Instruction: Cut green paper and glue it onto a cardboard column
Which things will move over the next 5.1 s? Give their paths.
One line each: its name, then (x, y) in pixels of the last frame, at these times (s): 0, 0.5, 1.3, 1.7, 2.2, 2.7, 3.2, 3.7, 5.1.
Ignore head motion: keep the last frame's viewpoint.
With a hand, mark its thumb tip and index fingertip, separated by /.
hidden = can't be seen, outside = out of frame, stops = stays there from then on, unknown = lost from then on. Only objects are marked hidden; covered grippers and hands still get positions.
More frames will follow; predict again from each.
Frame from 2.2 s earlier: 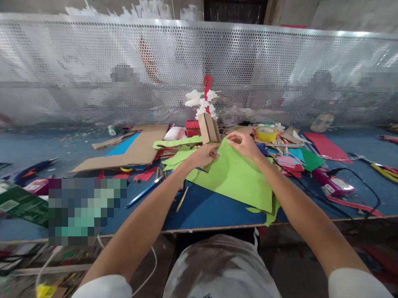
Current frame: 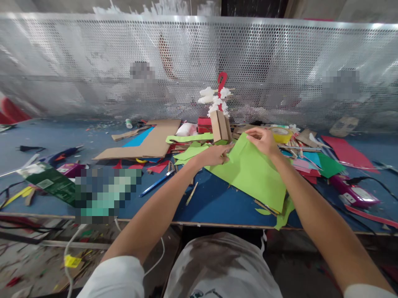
large lime green paper sheet: (251, 173) (252, 173) (248, 176) (248, 177) (249, 173) (251, 170) (251, 170) (249, 172) (243, 189)
left hand: (227, 159)/(235, 145) (225, 164)/(234, 150) (229, 150)/(235, 137) (229, 152)/(233, 148) (229, 159)/(230, 148) (229, 156)/(227, 152) (228, 155)/(228, 152) (233, 153)/(237, 146) (227, 164)/(233, 158)
right hand: (245, 136)/(245, 134) (246, 137)/(245, 134) (239, 141)/(237, 138) (239, 141)/(237, 138) (244, 137)/(242, 134) (250, 133)/(248, 130) (250, 133)/(249, 130) (245, 136)/(244, 133) (225, 129)/(228, 128)

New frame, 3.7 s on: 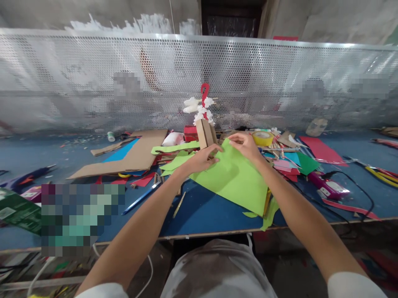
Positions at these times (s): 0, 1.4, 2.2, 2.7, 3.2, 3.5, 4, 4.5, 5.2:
large lime green paper sheet: (235, 177) (231, 195) (224, 194) (227, 181) (232, 175) (234, 175) (234, 170) (234, 172) (234, 174)
cardboard column: (206, 134) (206, 136) (189, 134) (179, 133) stops
long curved green paper strip: (175, 147) (175, 147) (161, 140) (155, 137) stops
left hand: (219, 160)/(223, 153) (214, 171)/(220, 164) (214, 171)/(220, 163) (209, 164)/(212, 157) (212, 160)/(213, 154) stops
right hand: (229, 142)/(228, 140) (211, 137)/(214, 135) unknown

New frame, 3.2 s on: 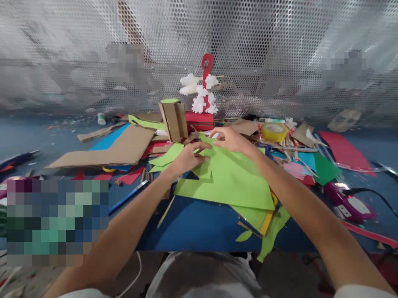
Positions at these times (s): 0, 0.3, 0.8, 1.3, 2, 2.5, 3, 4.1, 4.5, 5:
left hand: (209, 159)/(211, 150) (209, 160)/(212, 150) (209, 158)/(212, 152) (209, 160)/(212, 154) (209, 161)/(211, 153) (209, 160)/(213, 150) (209, 158)/(212, 149) (208, 157)/(208, 137) stops
right hand: (213, 144)/(209, 139) (214, 141)/(211, 140) (215, 142)/(211, 141) (216, 145)/(212, 142) (216, 143)/(213, 142) (215, 141)/(213, 141) (215, 140)/(214, 140) (216, 136)/(214, 135) stops

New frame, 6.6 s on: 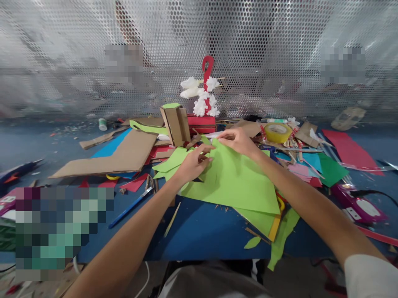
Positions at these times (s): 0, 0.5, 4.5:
large lime green paper sheet: (235, 180) (234, 187) (210, 149)
left hand: (213, 160)/(215, 150) (213, 161)/(215, 155) (188, 140)/(186, 131)

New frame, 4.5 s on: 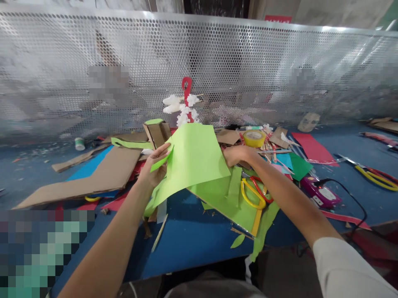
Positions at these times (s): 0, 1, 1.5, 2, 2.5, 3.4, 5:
large lime green paper sheet: (194, 159) (192, 160) (207, 172) (219, 197) (220, 199) (220, 189) (226, 183)
short green paper strip: (234, 185) (245, 155) (249, 143) (251, 145) stops
small green paper leaf: (161, 161) (163, 161) (182, 155) (192, 170) (192, 171) (196, 164) (196, 163)
pink pen: hidden hidden hidden (206, 157) (205, 158) (207, 149) (209, 147)
left hand: (172, 152)/(169, 144) (173, 154)/(171, 145) (185, 160)/(183, 151) (197, 176)/(198, 169) (196, 176)/(199, 169) (199, 170)/(202, 162) (201, 167)/(202, 160)

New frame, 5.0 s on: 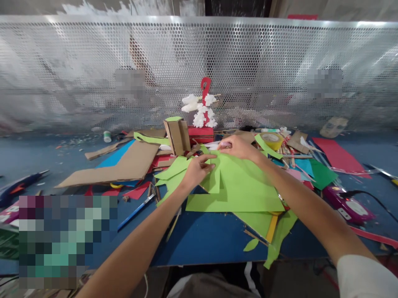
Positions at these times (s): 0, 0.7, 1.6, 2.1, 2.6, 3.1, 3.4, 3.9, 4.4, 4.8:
small green paper leaf: (211, 161) (211, 163) (216, 173) (218, 172) stops
pink pen: (225, 146) hidden (221, 156) (222, 156) (225, 144) (232, 157) stops
left hand: (215, 166)/(217, 159) (216, 169)/(216, 158) (213, 189)/(220, 181) (216, 180)/(220, 181) (217, 180)/(220, 168) stops

